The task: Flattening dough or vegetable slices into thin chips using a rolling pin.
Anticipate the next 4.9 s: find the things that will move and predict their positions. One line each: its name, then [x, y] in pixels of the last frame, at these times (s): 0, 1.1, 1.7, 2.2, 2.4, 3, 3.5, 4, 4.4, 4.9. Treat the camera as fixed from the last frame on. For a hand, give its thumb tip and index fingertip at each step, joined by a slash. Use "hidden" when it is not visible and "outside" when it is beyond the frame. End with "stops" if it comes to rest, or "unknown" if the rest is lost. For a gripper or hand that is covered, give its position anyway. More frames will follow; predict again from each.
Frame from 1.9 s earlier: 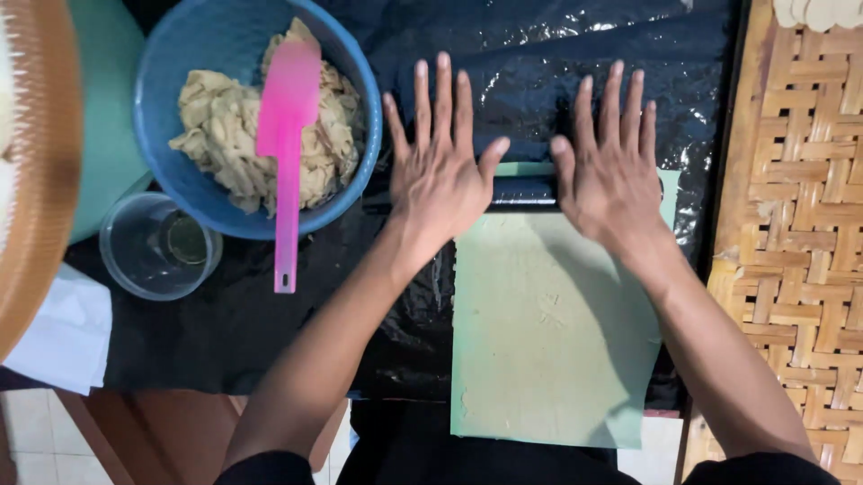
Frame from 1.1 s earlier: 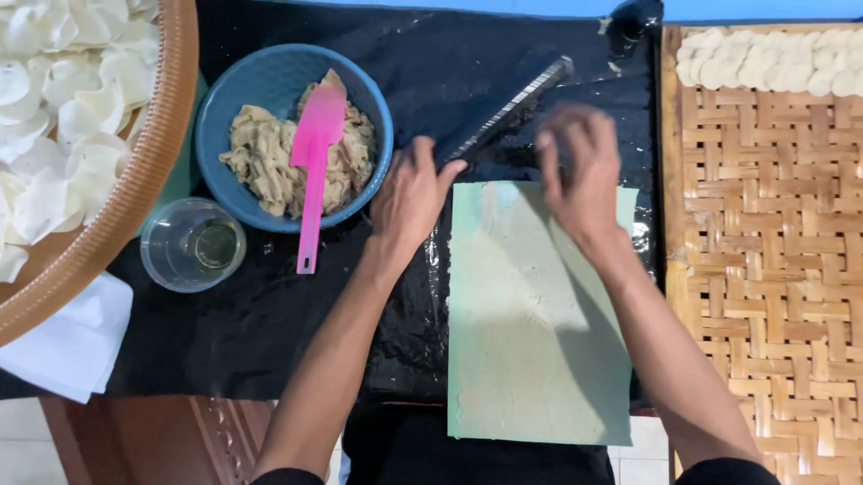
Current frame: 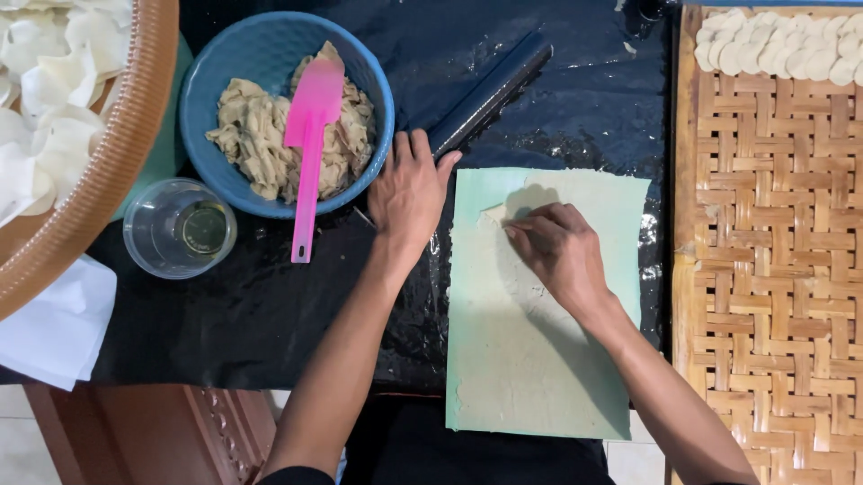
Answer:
black rolling pin: [457, 128] [500, 219] [499, 219] [495, 205] [503, 175] [537, 122] [546, 127] stops
pink spatula: [313, 148] [313, 148] [313, 148] [313, 148] [313, 148] [321, 142] [298, 158] [282, 186] [316, 177] [344, 149]
left hand: [459, 154]/[420, 145] [506, 232]/[497, 160] [522, 182]/[492, 119] [521, 175]/[494, 112] [529, 116]/[500, 53] [339, 172]/[313, 154] [309, 182]/[284, 144] [296, 179]/[280, 178] [337, 160]/[322, 165] [354, 120]/[342, 147]
right hand: [513, 233]/[516, 223] [567, 194]/[599, 143] [567, 166]/[593, 114] [567, 155]/[592, 105] [580, 100]/[608, 55] [558, 101]/[568, 109] [499, 143]/[505, 108] [420, 143]/[425, 95] [411, 151]/[421, 89] [413, 150]/[426, 86]

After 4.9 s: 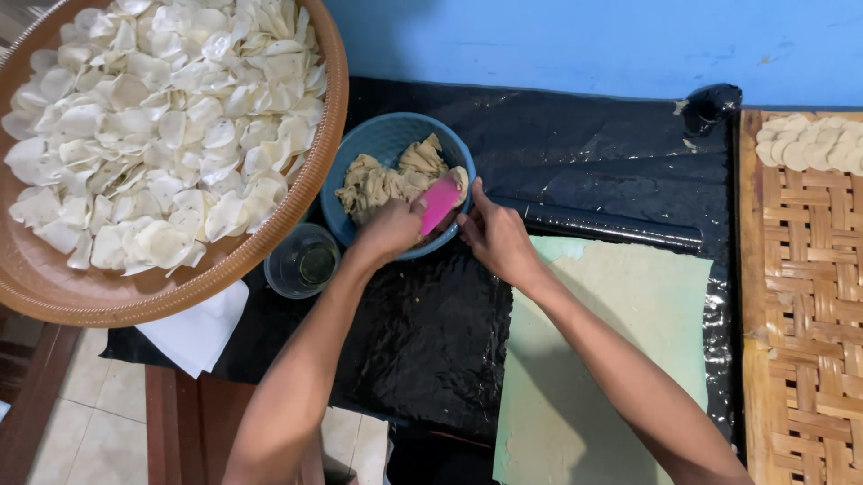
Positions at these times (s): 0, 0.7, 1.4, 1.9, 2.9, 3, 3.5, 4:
pink spatula: [411, 226] [414, 241] [419, 237] [405, 237] [397, 253] [394, 252] [389, 242] [375, 229]
small piece of dough: [458, 181] [475, 187] [476, 198] [478, 202] [474, 209] [472, 210] [475, 231] [534, 265]
left hand: [422, 200]/[411, 220] [432, 228]/[414, 238] [434, 225]/[417, 221] [416, 227]/[404, 227] [419, 237]/[403, 223] [416, 233]/[402, 224] [410, 223]/[392, 233] [407, 217]/[388, 201]
right hand: [463, 219]/[476, 176] [481, 197]/[478, 182] [479, 205]/[478, 187] [485, 210]/[480, 193] [481, 215]/[476, 207] [481, 216]/[475, 209] [486, 235]/[478, 227] [559, 275]/[542, 261]

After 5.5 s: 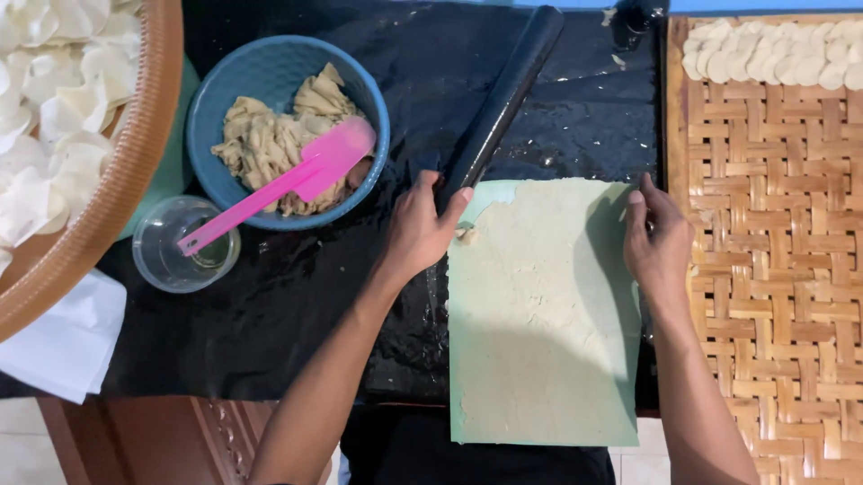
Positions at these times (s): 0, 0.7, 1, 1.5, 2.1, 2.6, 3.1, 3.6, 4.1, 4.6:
black rolling pin: [494, 116] [502, 240] [502, 247] [501, 210] [491, 250] [496, 251] [489, 198] [488, 275] [490, 270] [490, 293]
left hand: [468, 191]/[442, 180] [446, 257]/[444, 217] [463, 257]/[445, 205] [475, 183]/[449, 136] [451, 262]/[449, 221] [474, 248]/[447, 197] [466, 199]/[451, 160] [453, 277]/[454, 236] [482, 256]/[450, 196] [451, 291]/[455, 256]
right hand: [636, 192]/[645, 173] [514, 232]/[521, 185] [515, 236]/[535, 183] [516, 164]/[539, 119] [516, 237]/[533, 194] [515, 225]/[544, 173] [527, 123]/[551, 89] [513, 246]/[529, 201] [517, 214]/[526, 168] [501, 250]/[496, 225]

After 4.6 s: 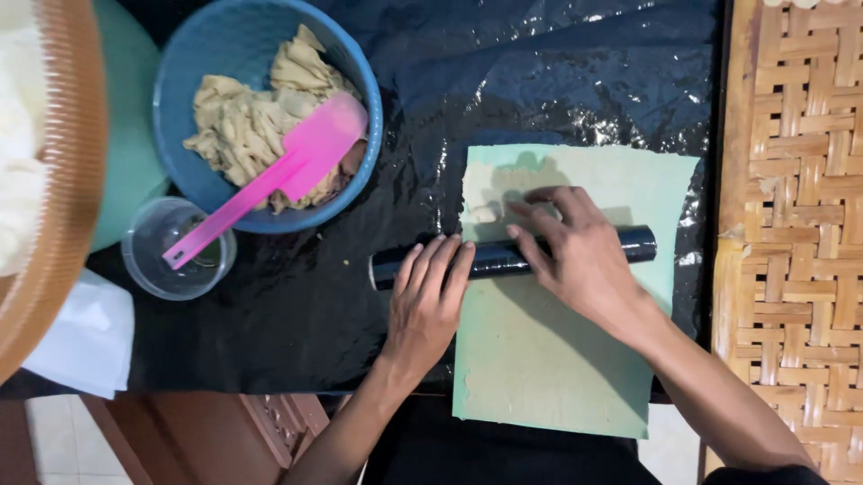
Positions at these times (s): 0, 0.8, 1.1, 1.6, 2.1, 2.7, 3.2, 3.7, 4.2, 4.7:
black rolling pin: [512, 257] [517, 185] [510, 213] [511, 205] [515, 248] [511, 215] [519, 185] [516, 202] [533, 140] [536, 103]
left hand: [464, 279]/[467, 242] [494, 178]/[466, 123] [482, 234]/[461, 170] [496, 215]/[462, 154] [488, 285]/[470, 229] [502, 231]/[468, 164] [511, 153]/[482, 89] [510, 181]/[478, 108] [536, 43]/outside [485, 83]/[482, 62]
right hand: [520, 234]/[516, 204] [543, 147]/[549, 82] [534, 207]/[557, 143] [526, 202]/[559, 137] [531, 272]/[558, 216] [521, 207]/[556, 141] [526, 167]/[563, 101] [521, 192]/[549, 128] [544, 94]/[571, 28] [562, 11]/outside

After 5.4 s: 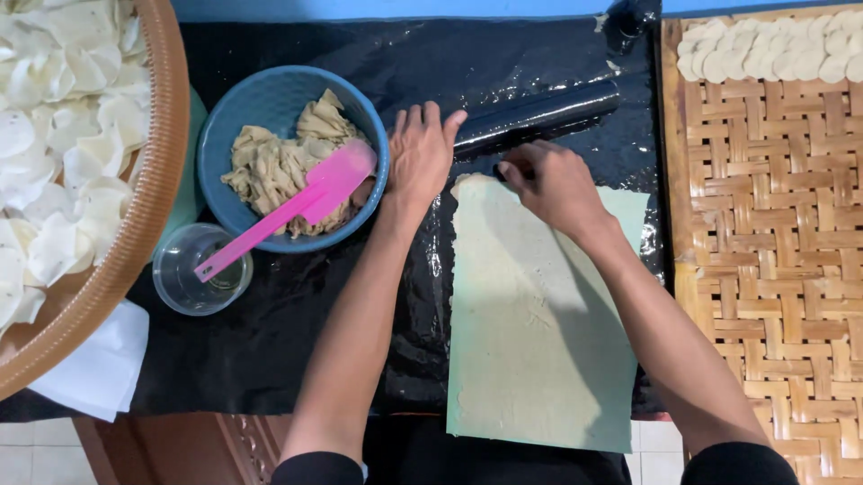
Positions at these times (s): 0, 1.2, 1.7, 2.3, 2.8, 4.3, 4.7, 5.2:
black rolling pin: [499, 121] [520, 171] [505, 130] [502, 107] [499, 107] [506, 109] [535, 201] [535, 176]
small piece of dough: [472, 186] [472, 186] [472, 186] [493, 180] [511, 175] [512, 204] hidden hidden
left hand: [462, 113]/[436, 120] [499, 136]/[468, 95] [461, 118]/[442, 126] [450, 104]/[433, 114] [446, 102]/[430, 111] [474, 149]/[465, 104] [489, 214]/[510, 176] [521, 175]/[496, 125]
right hand: [510, 163]/[513, 158] [530, 147]/[551, 100] [513, 140]/[533, 112] [462, 189]/[473, 174] [523, 173]/[524, 158] [545, 232]/[521, 200] [617, 193]/[622, 169] [590, 147]/[594, 107]

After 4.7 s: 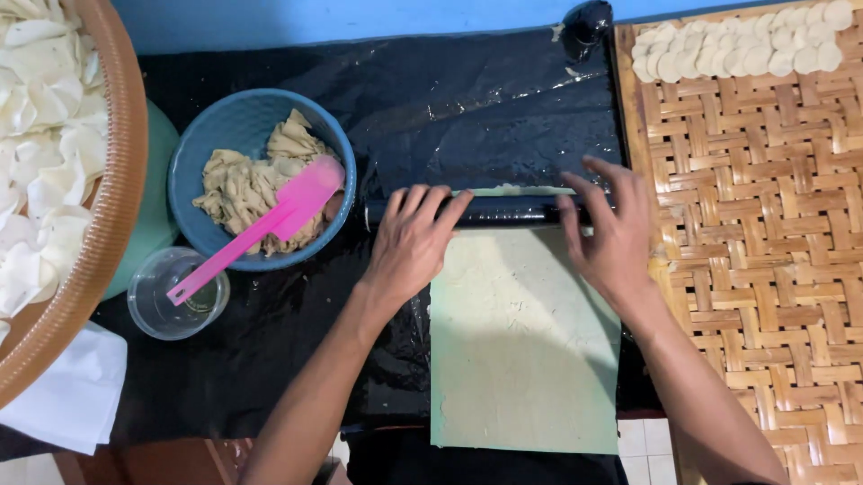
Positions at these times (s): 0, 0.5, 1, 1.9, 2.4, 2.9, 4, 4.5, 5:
black rolling pin: [491, 212] [492, 189] [487, 193] [493, 169] [494, 158] [485, 144] [484, 141] [486, 159] [445, 105]
left hand: [449, 227]/[465, 189] [478, 188]/[451, 143] [484, 190]/[446, 143] [493, 134]/[460, 92] [467, 148]/[441, 140] [441, 112]/[422, 132] [428, 99]/[420, 130] [469, 166]/[440, 142] [440, 186]/[412, 160]
right hand: [567, 200]/[568, 176] [539, 159]/[541, 122] [534, 166]/[546, 125] [535, 123]/[547, 86] [586, 75]/[583, 80] [545, 191]/[544, 183] [473, 189]/[458, 162] [454, 238]/[439, 209] [549, 230]/[541, 192]

